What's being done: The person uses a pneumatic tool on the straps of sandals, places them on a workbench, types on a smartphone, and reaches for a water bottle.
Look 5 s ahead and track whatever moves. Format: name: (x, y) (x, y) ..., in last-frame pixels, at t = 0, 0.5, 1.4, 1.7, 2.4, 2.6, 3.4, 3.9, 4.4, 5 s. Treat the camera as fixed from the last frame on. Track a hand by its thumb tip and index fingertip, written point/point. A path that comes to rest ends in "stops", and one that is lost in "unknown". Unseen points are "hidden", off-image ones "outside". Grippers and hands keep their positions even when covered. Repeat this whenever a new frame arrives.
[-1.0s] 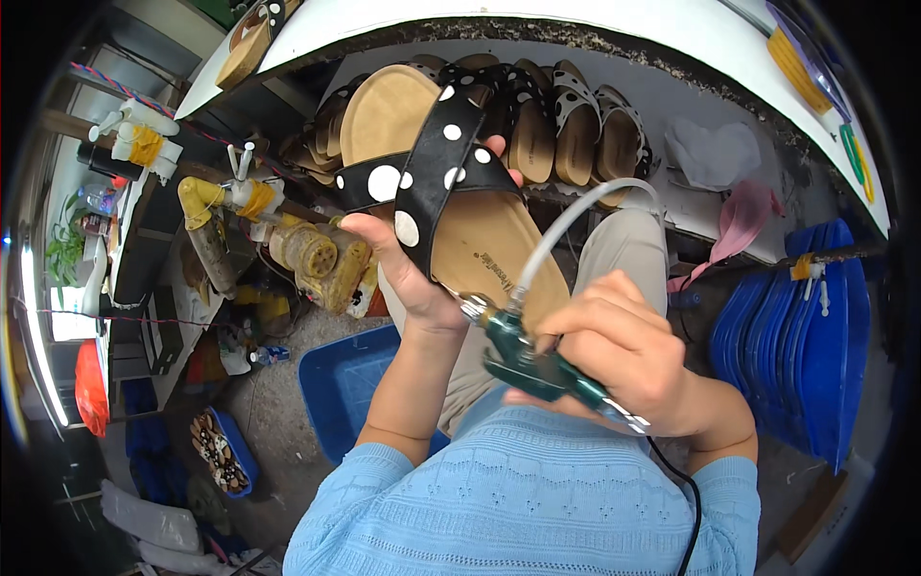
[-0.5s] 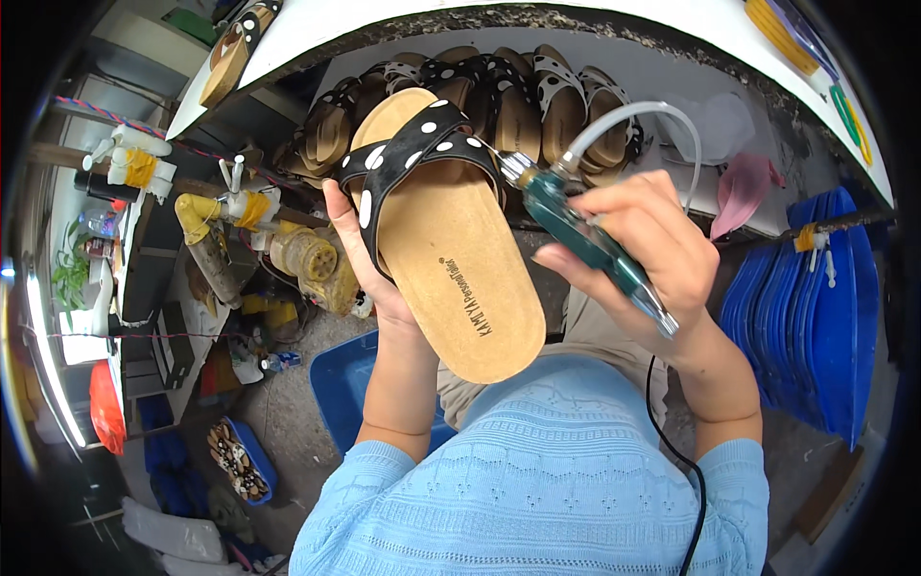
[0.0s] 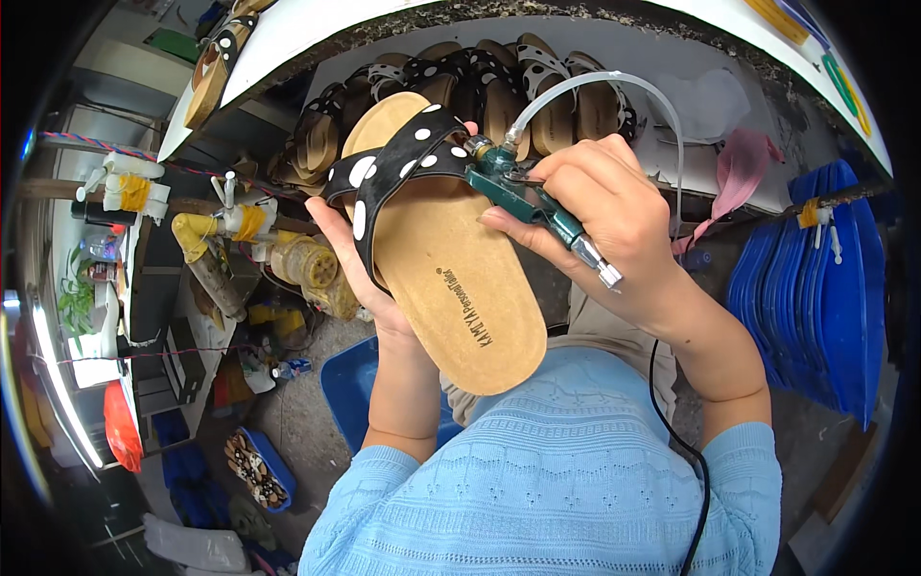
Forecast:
black polka-dot cross-strap sandal: (435, 242) (437, 243) (439, 222) (462, 215) (454, 185) (486, 189) (445, 181) (439, 184) (382, 94) (266, 37)
green pneumatic tool with clear hose: (530, 202) (538, 213) (560, 205) (578, 204) (634, 184) (625, 243) (462, 291) (466, 300) (660, 228) (645, 157)
left hand: (304, 205)/(413, 117) (312, 200)/(420, 123) (315, 200)/(437, 123) (351, 186)/(455, 129) (364, 173)/(419, 127) (368, 148)/(466, 101) (356, 194)/(453, 144) (336, 199)/(449, 135) (237, 83)/(315, 17) (193, 181)/(201, 165)
right hand: (502, 223)/(541, 196) (510, 230)/(560, 215) (525, 230)/(552, 217) (544, 220)/(568, 209) (613, 203)/(615, 196) (594, 304)/(627, 269) (465, 319)/(487, 281) (481, 332)/(501, 300) (642, 321)/(672, 242) (650, 179)/(655, 171)

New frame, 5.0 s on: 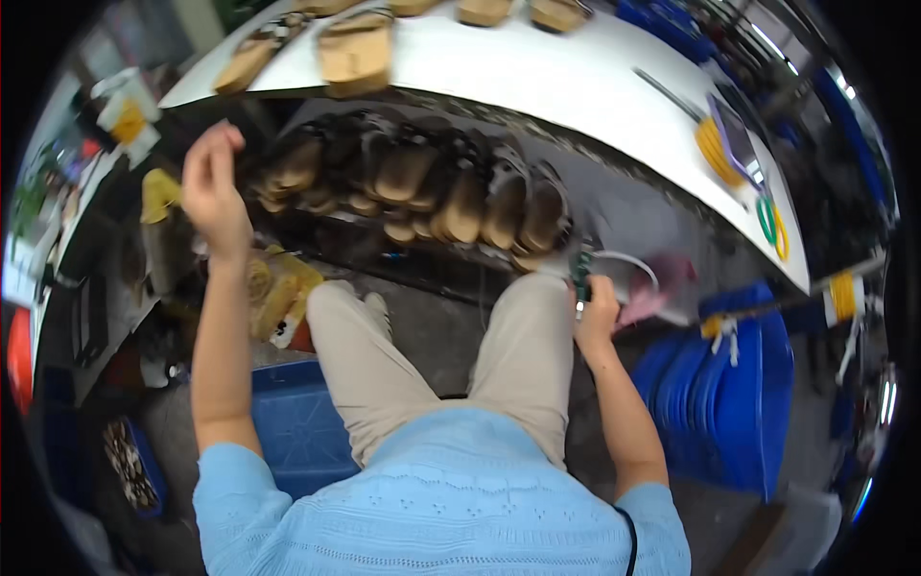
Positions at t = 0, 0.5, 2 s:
green pneumatic tool with clear hose: (581, 274) (591, 237) hidden
left hand: (219, 140)/(232, 129) (168, 380)/(161, 374) (97, 146)/(71, 168)
right hand: (579, 292)/(586, 286) (594, 245)/(593, 236) (486, 166)/(495, 235)

